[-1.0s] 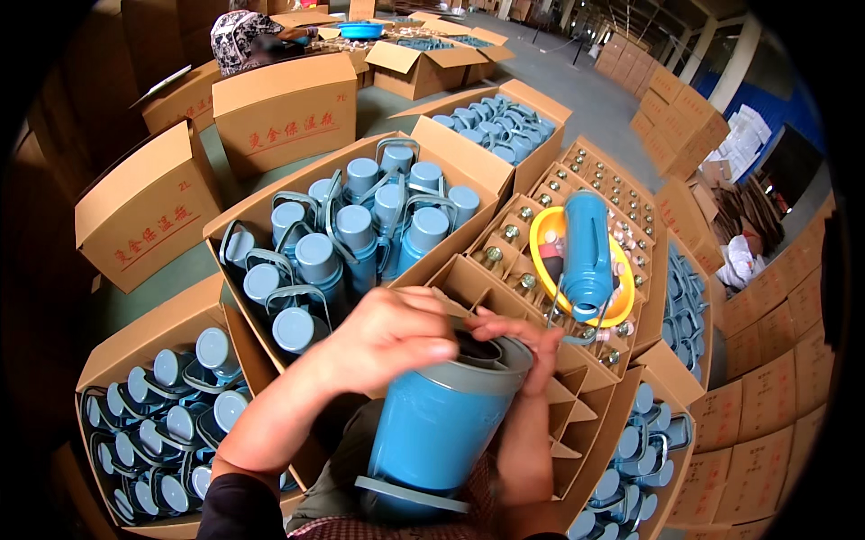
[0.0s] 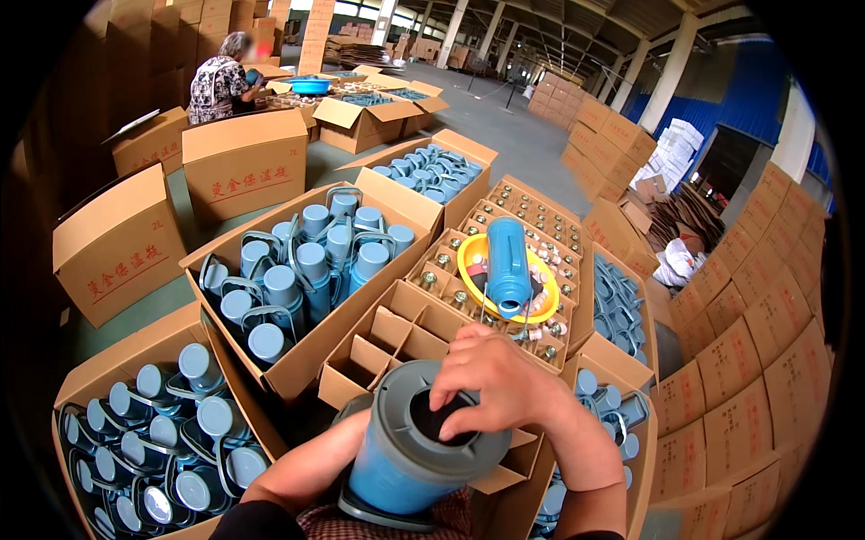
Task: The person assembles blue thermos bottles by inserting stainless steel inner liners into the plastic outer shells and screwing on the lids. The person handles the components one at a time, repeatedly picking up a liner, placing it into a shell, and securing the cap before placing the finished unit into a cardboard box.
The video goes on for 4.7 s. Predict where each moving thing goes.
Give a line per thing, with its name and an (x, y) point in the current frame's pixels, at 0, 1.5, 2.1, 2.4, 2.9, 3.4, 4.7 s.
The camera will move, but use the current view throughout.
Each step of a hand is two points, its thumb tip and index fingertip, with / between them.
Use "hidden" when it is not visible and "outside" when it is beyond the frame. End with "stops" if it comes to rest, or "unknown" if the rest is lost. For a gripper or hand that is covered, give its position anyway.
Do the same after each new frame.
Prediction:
blue thermos bottle: (416, 445) (323, 242) (318, 281) (308, 310) stops
empty cardboard box with dividers: (426, 354) (426, 354) (426, 354) (426, 354) (426, 354) (446, 377) (444, 384)
left hand: (432, 406)/(445, 396) (305, 269)/(314, 270) (302, 297)/(307, 292) (292, 319)/(290, 320) (247, 290)/(250, 283) (333, 391)/(343, 383) (319, 388)/(321, 384)
right hand: (450, 433)/(446, 405) (369, 204)/(385, 198) (347, 252)/(352, 251) (316, 300)/(320, 297) (264, 331)/(274, 331) (456, 437)/(461, 432) (460, 471)/(463, 468)

